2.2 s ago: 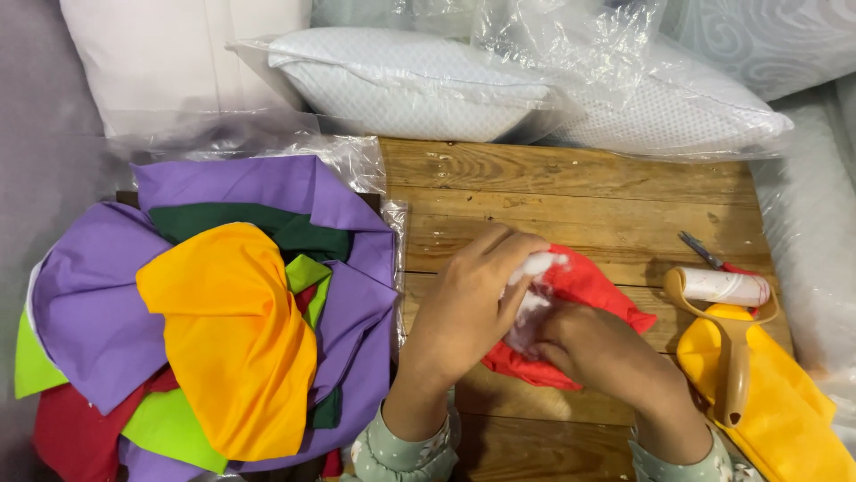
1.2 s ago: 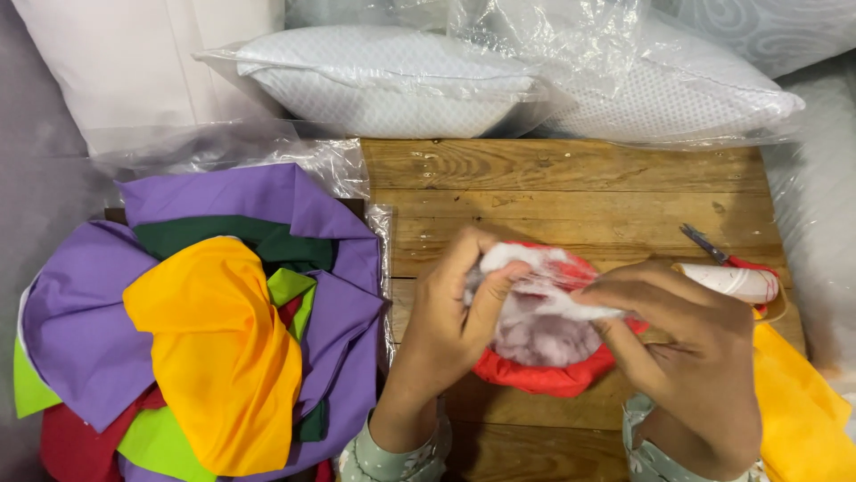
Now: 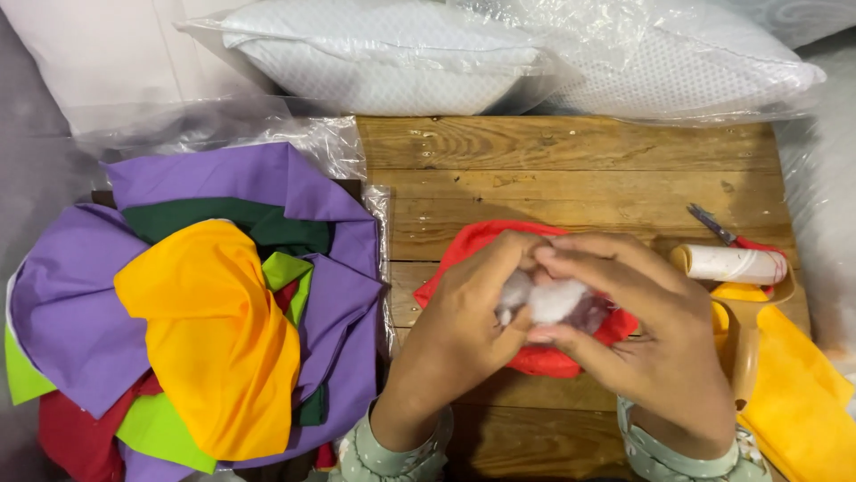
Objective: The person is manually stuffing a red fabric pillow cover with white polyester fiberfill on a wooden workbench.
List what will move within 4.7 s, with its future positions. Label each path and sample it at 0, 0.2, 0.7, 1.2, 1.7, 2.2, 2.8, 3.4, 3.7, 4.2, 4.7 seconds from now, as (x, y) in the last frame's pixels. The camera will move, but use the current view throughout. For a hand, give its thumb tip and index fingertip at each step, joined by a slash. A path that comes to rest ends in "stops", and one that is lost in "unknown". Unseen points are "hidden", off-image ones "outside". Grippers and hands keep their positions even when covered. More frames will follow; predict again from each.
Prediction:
red fabric pillow cover: (522, 295) (522, 295) (522, 295) (522, 295) (522, 295) (522, 295) (538, 292) (532, 289) (545, 285) (512, 287) (529, 279)
small white fiberfill clump: (542, 297) (536, 288) (500, 232) (562, 272) (514, 267) (615, 266) hidden hidden hidden hidden hidden
left hand: (533, 307)/(545, 264) (547, 295)/(551, 263) (497, 253)/(514, 201) (556, 277)/(572, 246) (453, 239)/(459, 225) (491, 287)/(525, 264) (447, 288)/(480, 281) (480, 292)/(479, 278) (471, 289)/(484, 265) (455, 267)/(465, 249) (453, 263)/(471, 253)
right hand: (535, 333)/(544, 258) (582, 272)/(569, 265) (541, 314)/(546, 240) (607, 265)/(571, 257) (592, 324)/(586, 278) (636, 278)/(616, 255) (474, 314)/(473, 314) (548, 322)/(524, 315) (478, 309)/(483, 304) (506, 286)/(499, 257) (484, 324)/(477, 273)

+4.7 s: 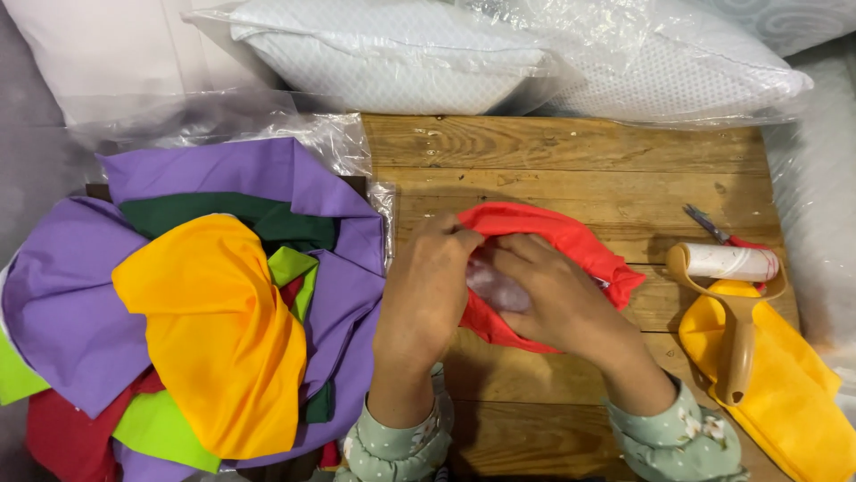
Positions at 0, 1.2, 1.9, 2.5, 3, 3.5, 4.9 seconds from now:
red fabric pillow cover: (542, 274) (573, 321) (574, 385) (557, 394) (544, 380) (544, 403) (535, 371)
left hand: (464, 260)/(482, 250) (519, 318)/(530, 296) (501, 403)/(514, 343) (461, 374)/(463, 358) (456, 358)/(467, 325) (489, 390)/(491, 403) (487, 368)/(472, 316)
right hand: (494, 320)/(487, 271) (574, 350)/(552, 333) (596, 416)/(588, 340) (622, 369)/(620, 358) (645, 339)/(627, 334) (616, 379)/(587, 356) (539, 397)/(529, 387)

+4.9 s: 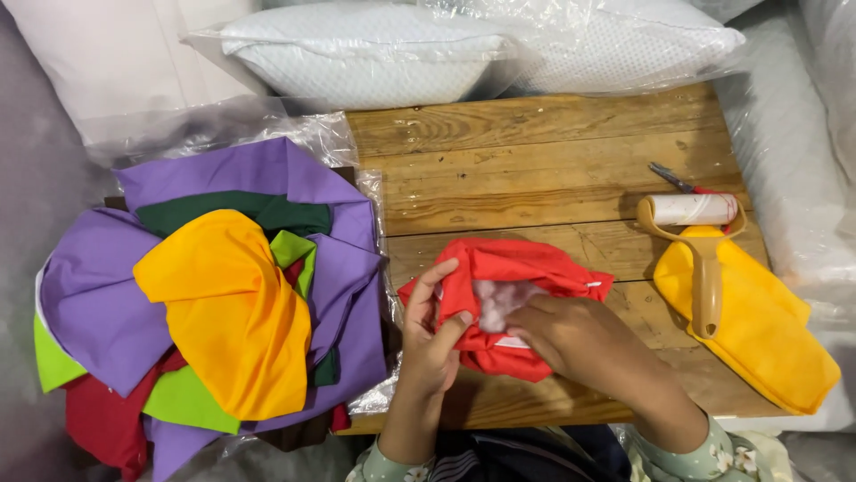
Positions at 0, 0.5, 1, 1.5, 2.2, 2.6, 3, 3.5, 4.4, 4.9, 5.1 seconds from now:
large white fiberfill clump: hidden hidden hidden hidden hidden hidden outside outside (349, 378) (486, 294) (466, 299)
left hand: (469, 313)/(452, 268) (477, 351)/(497, 297) (487, 345)/(496, 309) (475, 324)/(480, 291) outside outside outside outside (403, 392)/(324, 257) (508, 329)/(518, 265) (494, 335)/(519, 286)
right hand: (518, 333)/(510, 328) (512, 341)/(508, 345) (525, 332)/(515, 312) (517, 321)/(506, 308) outside outside outside outside (393, 357)/(393, 347) (516, 281)/(526, 265) (531, 290)/(538, 294)

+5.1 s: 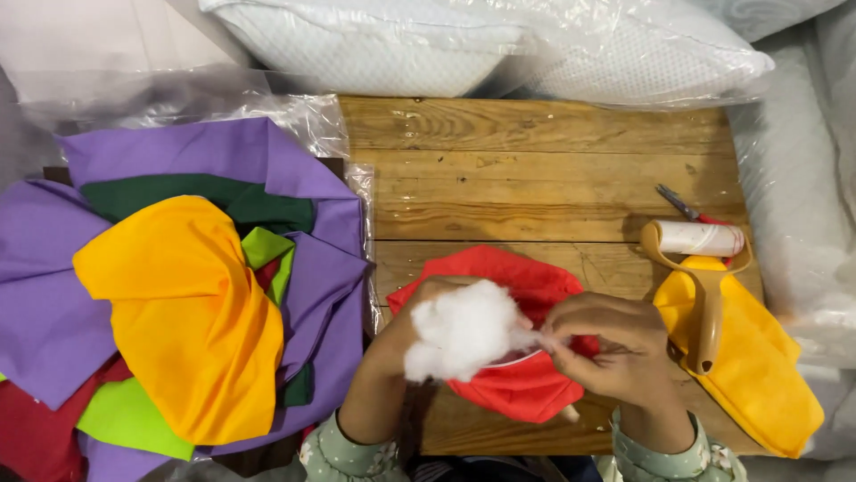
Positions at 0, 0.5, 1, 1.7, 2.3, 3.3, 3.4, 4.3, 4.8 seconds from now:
red fabric pillow cover: (508, 332) (508, 332) (516, 320) (521, 308) (509, 303) (535, 310) (542, 309) (535, 306) (557, 297)
large white fiberfill clump: (461, 329) (434, 388) (450, 297) (451, 306) (437, 312) (447, 301) (445, 305) (490, 285) (513, 281)
left hand: (487, 366)/(516, 313) (429, 406)/(474, 379) (477, 312)/(467, 330) (475, 328)/(475, 293) (481, 314)/(486, 286) (476, 315)/(497, 288) (482, 321)/(505, 298) (498, 297)/(501, 269) (519, 319)/(522, 281)
right hand: (540, 335)/(547, 340) (577, 357)/(580, 352) (525, 366)/(520, 277) (512, 349)/(513, 335) (475, 331)/(479, 324) (535, 329)/(533, 332) (549, 324)/(540, 327) (574, 325)/(546, 317) (591, 314)/(583, 262)

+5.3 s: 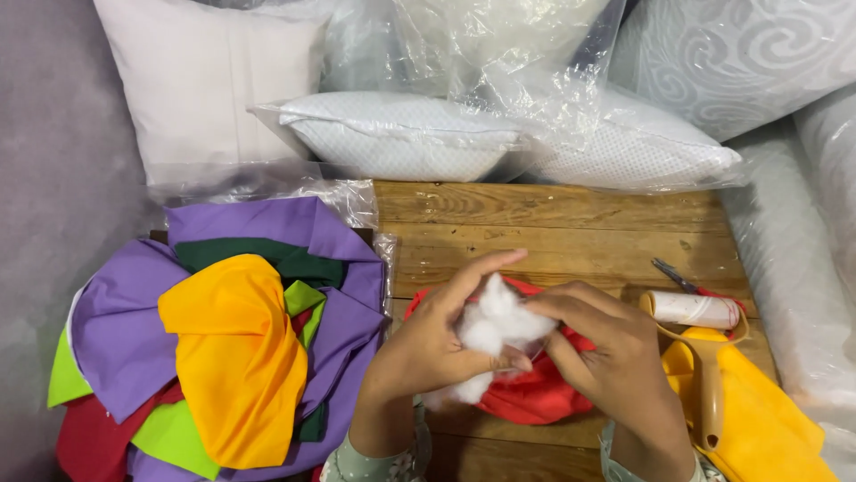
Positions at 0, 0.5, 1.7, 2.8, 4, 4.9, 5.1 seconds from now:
red fabric pillow cover: (515, 351) (515, 351) (515, 351) (515, 351) (533, 329) (516, 319) (516, 319)
large white fiberfill clump: (495, 328) (470, 312) (491, 308) (461, 300) (460, 298) (492, 322) (418, 299)
left hand: (514, 361)/(521, 262) (448, 293)/(443, 314) (480, 310)/(501, 298) (453, 298)/(471, 285) (444, 306)/(447, 305) (490, 312)/(510, 295) (431, 284)/(444, 263)
right hand: (551, 321)/(527, 311) (569, 318)/(568, 324) (559, 320)/(572, 277) (584, 307)/(579, 310) (520, 343)/(517, 337) (558, 299)/(544, 303) (569, 289)/(570, 288)

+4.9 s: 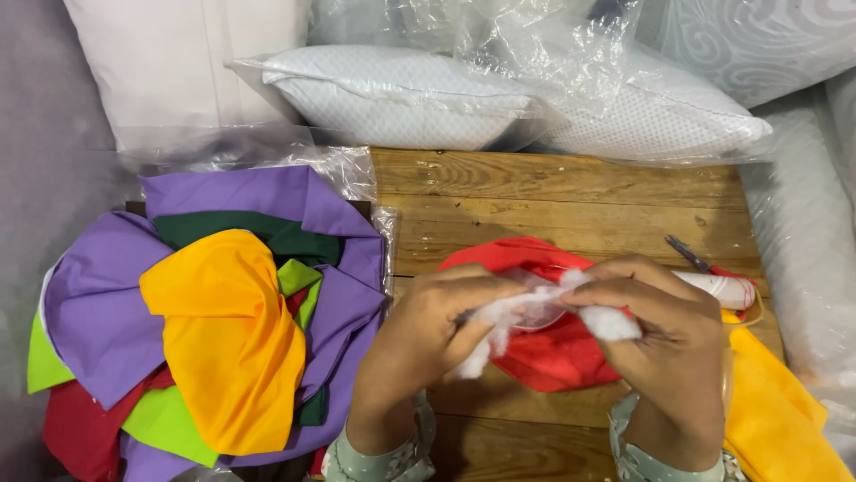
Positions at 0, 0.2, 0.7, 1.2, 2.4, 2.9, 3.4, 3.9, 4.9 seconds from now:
red fabric pillow cover: (535, 316) (535, 316) (539, 315) (539, 322) (533, 318) (545, 315) (547, 328) stops
large white fiberfill clump: (508, 317) (428, 295) (443, 276) (479, 259) (430, 270) (469, 256) (514, 283) (402, 260) (519, 284)
left hand: (507, 308)/(530, 289) (443, 277)/(458, 254) (431, 244)/(410, 171) (471, 257)/(446, 175) (462, 249)/(436, 227) (491, 244)/(471, 211) (532, 272)/(527, 304) (412, 242)/(418, 287) (535, 306)/(535, 261)
right hand: (582, 293)/(566, 298) (593, 280)/(595, 280) (522, 309)/(511, 295) (558, 309)/(547, 287) (554, 304)/(535, 283) (524, 326)/(507, 315) (561, 315)/(545, 318) (619, 298)/(611, 287) (545, 317)/(552, 267)

